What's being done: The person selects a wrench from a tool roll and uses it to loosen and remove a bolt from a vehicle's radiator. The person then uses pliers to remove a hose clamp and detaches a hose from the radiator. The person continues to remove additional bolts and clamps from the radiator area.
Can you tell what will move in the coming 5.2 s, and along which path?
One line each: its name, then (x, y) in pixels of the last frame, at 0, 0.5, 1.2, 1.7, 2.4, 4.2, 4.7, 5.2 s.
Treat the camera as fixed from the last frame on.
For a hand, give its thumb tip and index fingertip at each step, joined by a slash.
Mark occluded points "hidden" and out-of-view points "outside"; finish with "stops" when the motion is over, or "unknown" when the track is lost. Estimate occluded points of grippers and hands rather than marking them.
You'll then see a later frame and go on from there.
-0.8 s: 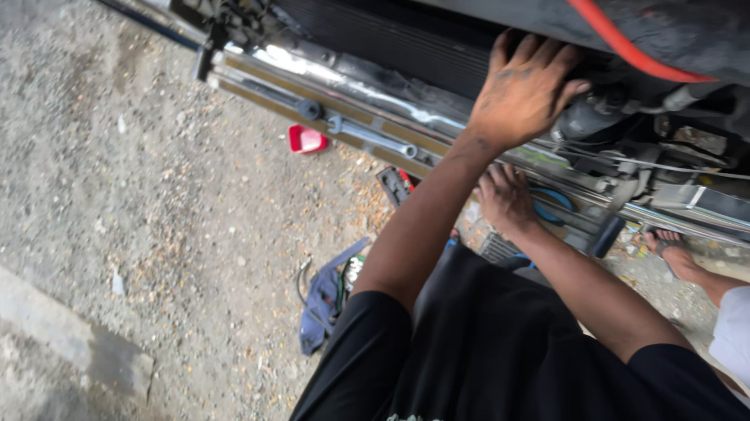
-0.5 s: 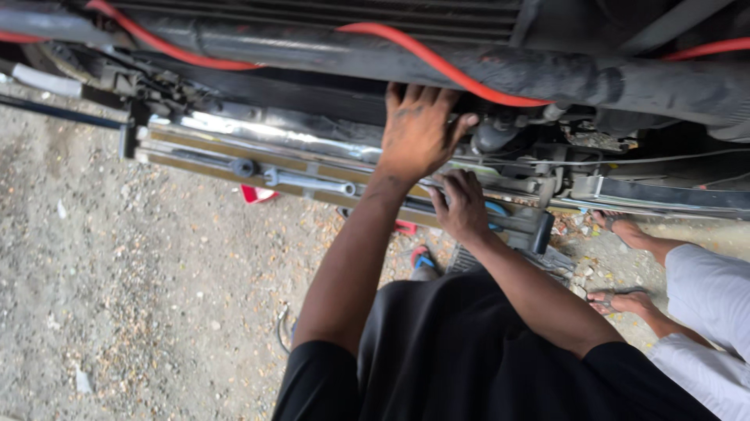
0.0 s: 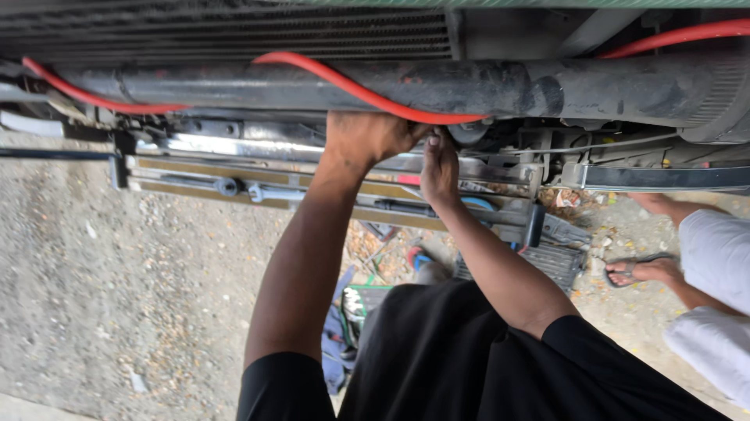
black finned radiator (condenser): (279, 118) hidden hidden (298, 106) (341, 81) (262, 68) (253, 84) (337, 44)
left hand: (436, 117)/(409, 82) (426, 121)/(415, 86) (435, 134)/(426, 103) (457, 104)/(438, 75) (292, 94)/(242, 59) (195, 67)/(214, 72) (215, 66)/(230, 79) (216, 67)/(235, 83)
right hand: (431, 133)/(431, 113) (407, 115)/(427, 97) (403, 121)/(418, 97) (454, 86)/(472, 53) (471, 65)/(480, 37) unknown

